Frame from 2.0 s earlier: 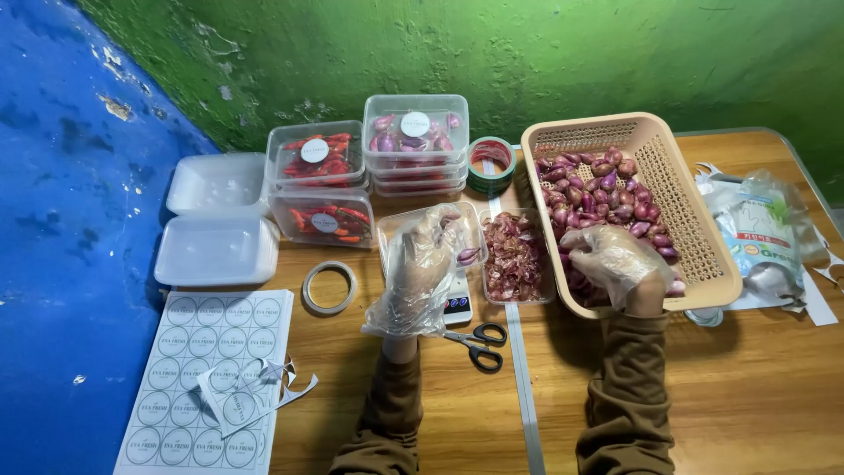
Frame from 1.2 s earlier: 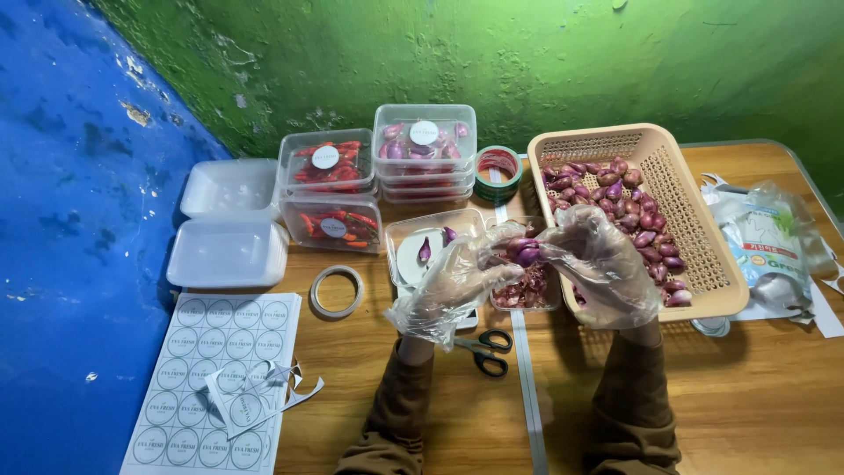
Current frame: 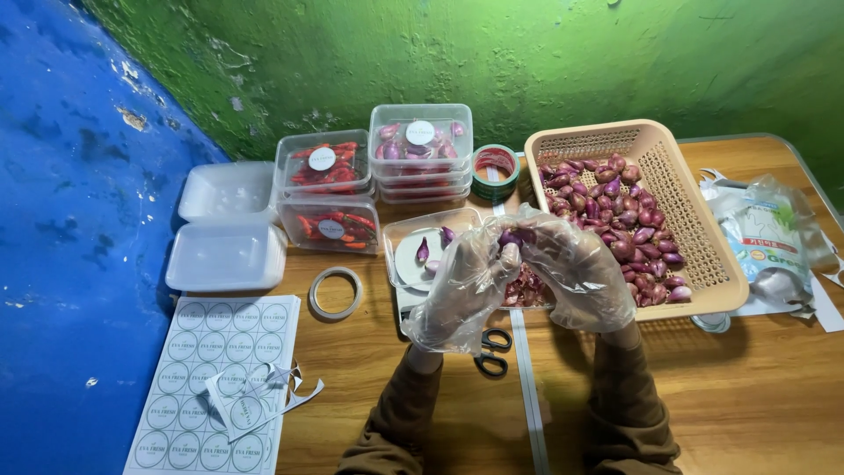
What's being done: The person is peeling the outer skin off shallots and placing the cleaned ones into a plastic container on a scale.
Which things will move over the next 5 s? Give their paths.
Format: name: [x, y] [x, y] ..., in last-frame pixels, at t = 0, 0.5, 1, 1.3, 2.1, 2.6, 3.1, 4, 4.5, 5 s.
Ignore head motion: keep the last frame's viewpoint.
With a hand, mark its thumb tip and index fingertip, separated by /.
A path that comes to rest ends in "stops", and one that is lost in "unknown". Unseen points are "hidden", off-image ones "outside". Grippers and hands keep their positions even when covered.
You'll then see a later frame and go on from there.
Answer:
small purple shallot: [510, 240] [508, 250] [458, 244] [431, 241] stops
slender reddish shallot: [524, 236] [527, 234] [531, 233] [519, 237] [513, 242] [514, 252] [527, 243] [513, 230] [511, 242] [471, 221]
left hand: [498, 263]/[506, 249] [480, 258]/[506, 249] [467, 248]/[446, 215] [532, 254]/[527, 220] [509, 253]/[499, 230] [512, 268]/[481, 248] [526, 260]/[533, 223] [492, 259]/[469, 209] [523, 254]/[481, 246] [484, 225]/[477, 205]
right hand: [554, 237]/[533, 216] [545, 240]/[529, 218] [533, 234]/[526, 213] [522, 248]/[523, 220] [547, 243]/[537, 217] [555, 264]/[535, 246] [539, 238]/[537, 218] [555, 242]/[551, 222] [523, 248]/[522, 228] [503, 312]/[497, 299]

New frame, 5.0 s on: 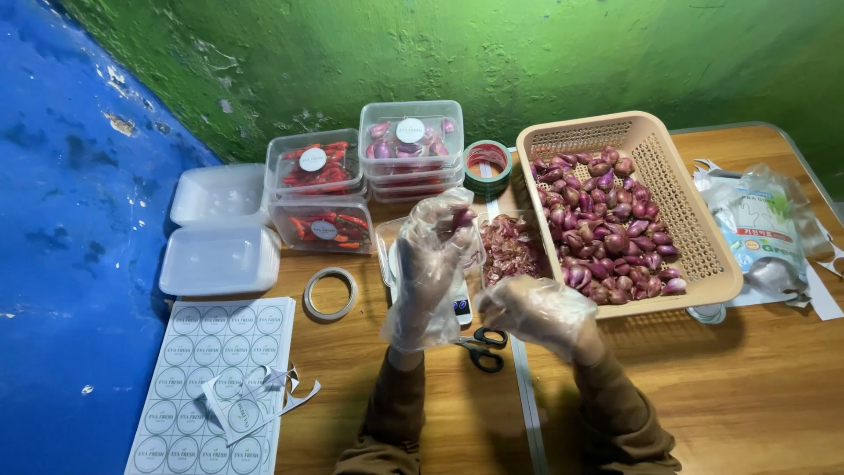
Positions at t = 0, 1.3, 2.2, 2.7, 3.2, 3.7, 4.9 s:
black-handled scissors: [480, 347] [513, 271] [514, 265] [544, 267] [548, 267] [561, 239] [560, 253]
slender reddish shallot: [462, 220] [471, 219] [492, 231] [501, 238] [510, 248] [504, 237] [515, 237]
left hand: [474, 225]/[467, 204] [463, 232]/[467, 207] [476, 241]/[489, 215] [486, 257]/[498, 224] [491, 266]/[510, 235] [496, 256]/[504, 220] [507, 249]/[513, 225]
right hand: [498, 310]/[492, 297] [516, 327]/[510, 313] [496, 280]/[508, 266] [503, 258]/[531, 250] [518, 247]/[538, 249] [543, 260]/[559, 262] [567, 283]/[581, 281]

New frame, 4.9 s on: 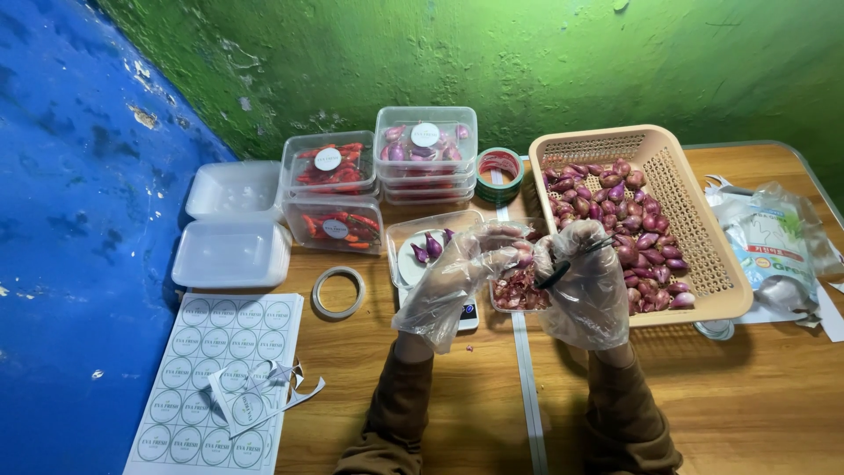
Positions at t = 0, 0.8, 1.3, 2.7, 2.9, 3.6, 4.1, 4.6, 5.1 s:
black-handled scissors: [567, 264] [541, 265] [555, 264] [549, 270] [537, 270] [536, 268] [534, 267] [551, 266] [553, 280]
slender reddish shallot: [522, 247] [515, 233] [507, 238] [508, 232] [512, 234] [512, 233] [514, 234] [509, 231] [511, 255]
left hand: [516, 258]/[522, 234] [504, 245]/[502, 213] [492, 250]/[497, 210] [506, 239]/[485, 203] [505, 237]/[484, 205] [509, 235]/[488, 207] [507, 235]/[486, 208] [499, 229]/[481, 203] [504, 259]/[488, 222]
right hand: [572, 294]/[586, 293] [569, 298]/[581, 297] [503, 268]/[518, 263] [525, 267]/[535, 270] [518, 275]/[527, 279] [496, 273]/[505, 273] [507, 292]/[516, 283] [546, 329]/[553, 312] [499, 326]/[505, 297]

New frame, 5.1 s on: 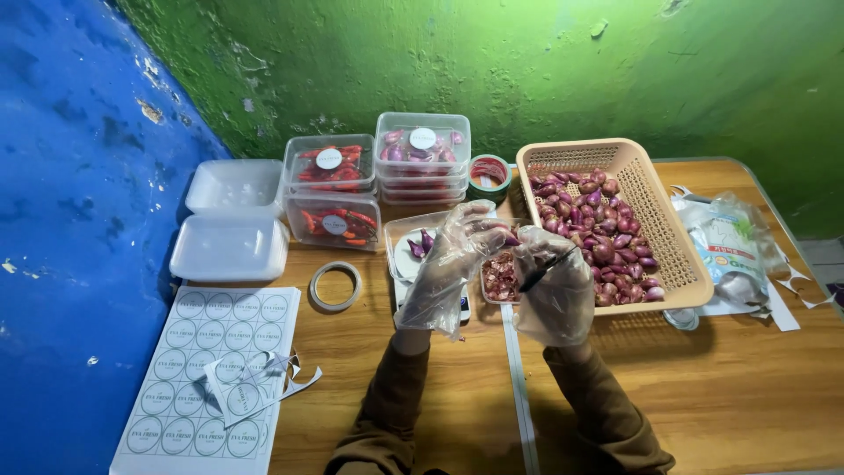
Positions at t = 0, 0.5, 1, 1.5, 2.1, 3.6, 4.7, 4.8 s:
black-handled scissors: [543, 269] [501, 318] [464, 363] [473, 369] stops
slender reddish shallot: [509, 239] [463, 264] [442, 255] stops
plump purple shallot: hidden hidden hidden hidden hidden [608, 256] [488, 237] [489, 238]
left hand: [505, 239]/[490, 209] [467, 247]/[449, 226] [415, 245]/[412, 234] [423, 288]/[424, 285] [419, 295]/[419, 290] [492, 234]/[512, 238] [486, 243]/[494, 232] [485, 242]/[494, 231]
right hand: [495, 309]/[501, 283] [486, 348]/[485, 314] [471, 386]/[474, 378] [484, 361]/[484, 351] [484, 328]/[482, 325] [598, 268]/[603, 249] [502, 254]/[499, 240] [499, 253]/[498, 238]

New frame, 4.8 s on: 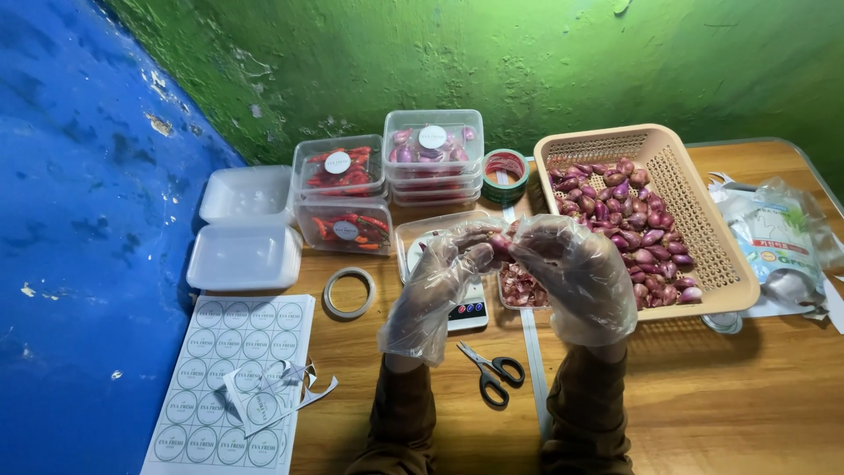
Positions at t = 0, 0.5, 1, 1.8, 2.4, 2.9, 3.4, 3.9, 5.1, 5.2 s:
plump purple shallot: [500, 243] [509, 243] [519, 248] [520, 237] [513, 233] [518, 232] [519, 233] [522, 236] [520, 237] [515, 238]
left hand: [496, 248]/[506, 234] [509, 251]/[523, 225] [510, 255]/[533, 221] [517, 231]/[521, 229] [521, 226]/[519, 228] [518, 240]/[528, 218] [516, 243]/[526, 209] [532, 242]/[536, 211] [533, 255]/[527, 201] [532, 255]/[530, 201]
right hand: [512, 259]/[510, 243] [518, 240]/[527, 238] [550, 230]/[560, 219] [565, 248]/[547, 238] [560, 249]/[535, 236] [562, 241]/[550, 226] [559, 232]/[557, 217] [568, 222]/[569, 210] [561, 257]/[558, 228] [554, 256]/[549, 225]

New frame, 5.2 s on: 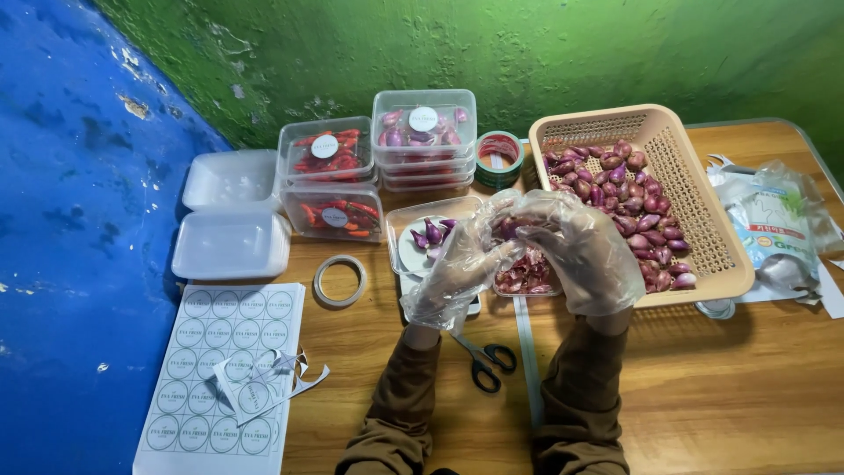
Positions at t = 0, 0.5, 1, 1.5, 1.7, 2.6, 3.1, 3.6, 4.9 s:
black-handled scissors: [484, 360] [484, 360] [484, 360] [484, 360] [484, 360] [484, 360] [484, 360] [477, 366] [501, 267]
plump purple shallot: [509, 227] [517, 230] [503, 220] [503, 222] [501, 224] [501, 220] [509, 218] [480, 201] [452, 197]
left hand: [526, 245]/[525, 189] [524, 250]/[528, 206] [517, 242]/[511, 209] [522, 223]/[516, 203] [517, 230]/[507, 213] [500, 231]/[494, 208] [512, 226]/[517, 206] [486, 223]/[474, 186] [460, 207]/[448, 177]
right hand: [549, 245]/[545, 213] [546, 225]/[534, 188] [562, 228]/[575, 162] [531, 221]/[488, 218] [532, 227]/[530, 217] [524, 272]/[525, 219] [519, 253]/[523, 194] [485, 352]/[482, 344] [524, 334]/[519, 334]

